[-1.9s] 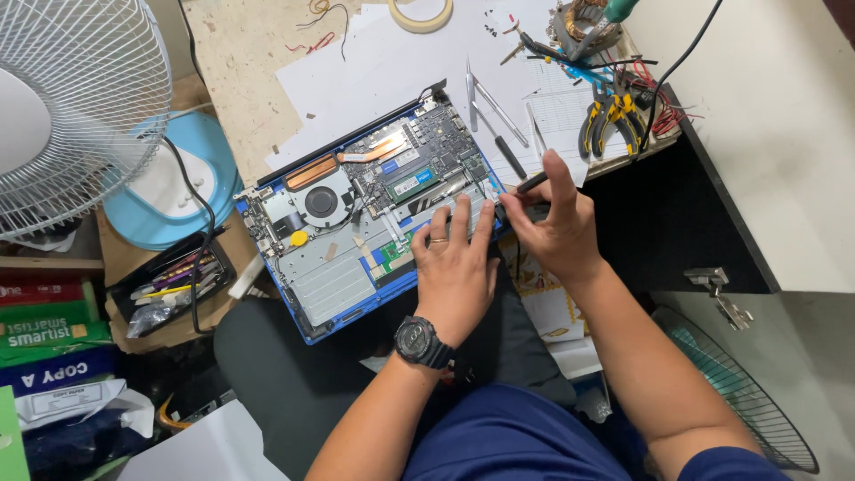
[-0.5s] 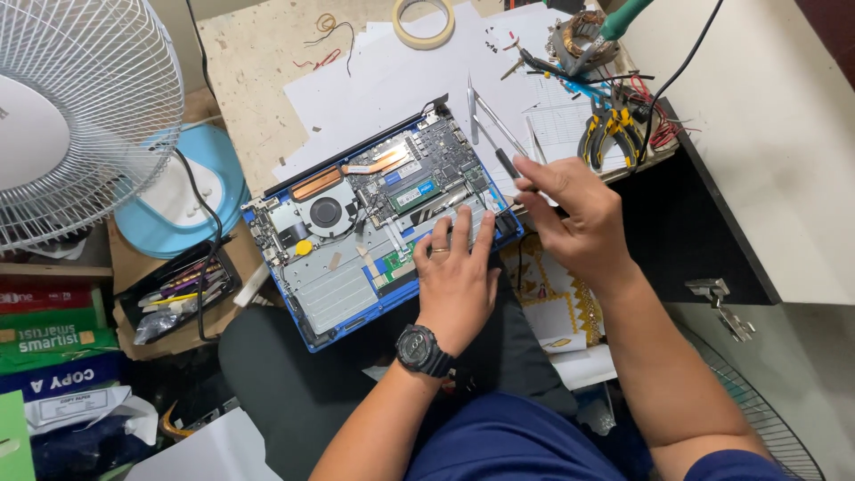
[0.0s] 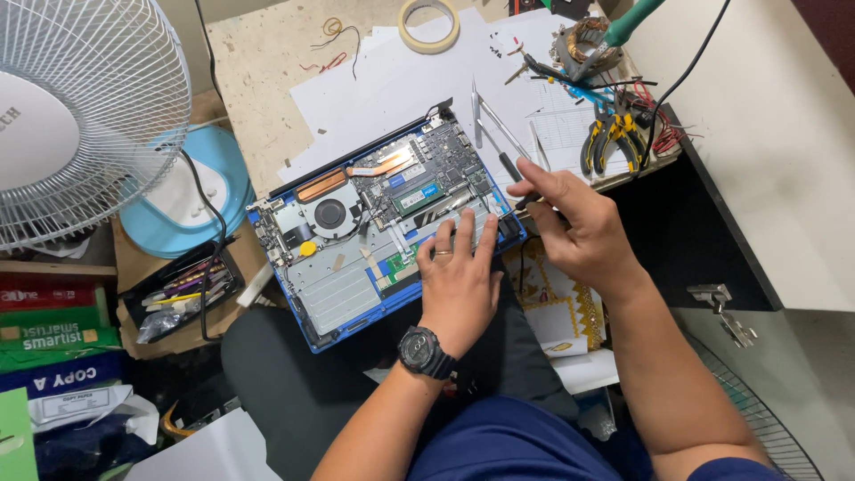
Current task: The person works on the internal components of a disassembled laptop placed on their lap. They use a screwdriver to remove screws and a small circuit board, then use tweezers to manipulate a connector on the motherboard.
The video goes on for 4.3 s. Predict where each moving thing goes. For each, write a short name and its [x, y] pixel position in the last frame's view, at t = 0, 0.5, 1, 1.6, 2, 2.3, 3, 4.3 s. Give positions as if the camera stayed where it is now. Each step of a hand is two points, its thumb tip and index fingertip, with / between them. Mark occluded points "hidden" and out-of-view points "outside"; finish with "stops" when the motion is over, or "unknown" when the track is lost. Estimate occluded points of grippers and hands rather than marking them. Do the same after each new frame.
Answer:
black precision screwdriver: [529, 198] [529, 201] [533, 203] [537, 204] [532, 208] [531, 208] [547, 212] [538, 217]
right hand: [529, 205]/[524, 161] [520, 206]/[519, 178] [526, 204]/[528, 175] [531, 208]/[536, 173] [535, 211]/[530, 176] [530, 213]/[532, 175] [535, 222]/[559, 190] [525, 225]/[514, 216]

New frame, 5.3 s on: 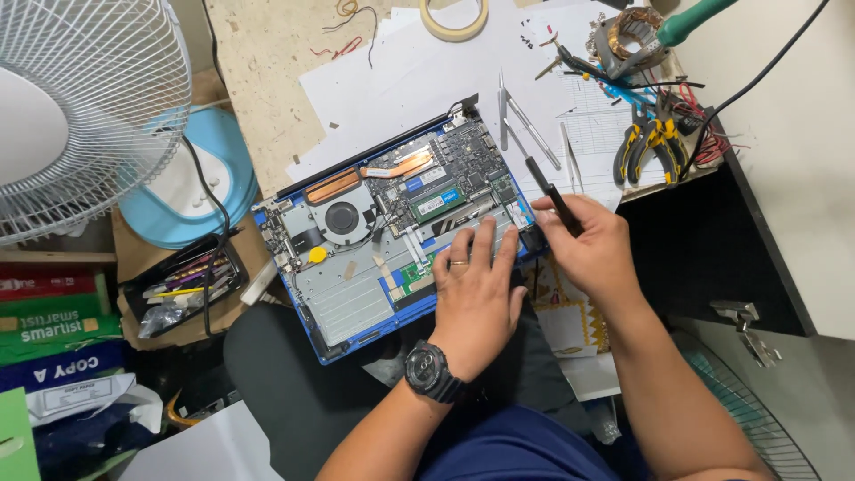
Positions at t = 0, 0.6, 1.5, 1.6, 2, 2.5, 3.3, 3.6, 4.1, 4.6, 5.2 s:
black precision screwdriver: [565, 214] [517, 192] [510, 202] [511, 207] [504, 214] [502, 212] [510, 240] [527, 236] [546, 228] [541, 232] [541, 196]
left hand: [520, 292]/[511, 230] [495, 263]/[483, 224] [478, 223]/[488, 195] [479, 220]/[492, 186] [477, 221]/[491, 186] [478, 221]/[490, 185] [477, 234]/[491, 197] [480, 238]/[496, 217] [481, 242]/[505, 223] [483, 249]/[506, 220] [499, 257]/[508, 221]
right hand: [544, 212]/[538, 204] [506, 201]/[508, 187] [509, 209]/[507, 193] [510, 217]/[508, 200] [505, 220]/[505, 204] [501, 217]/[501, 204] [514, 248]/[510, 227] [526, 244]/[523, 221] [542, 232]/[539, 214] [536, 236]/[535, 220] [530, 202]/[533, 189]

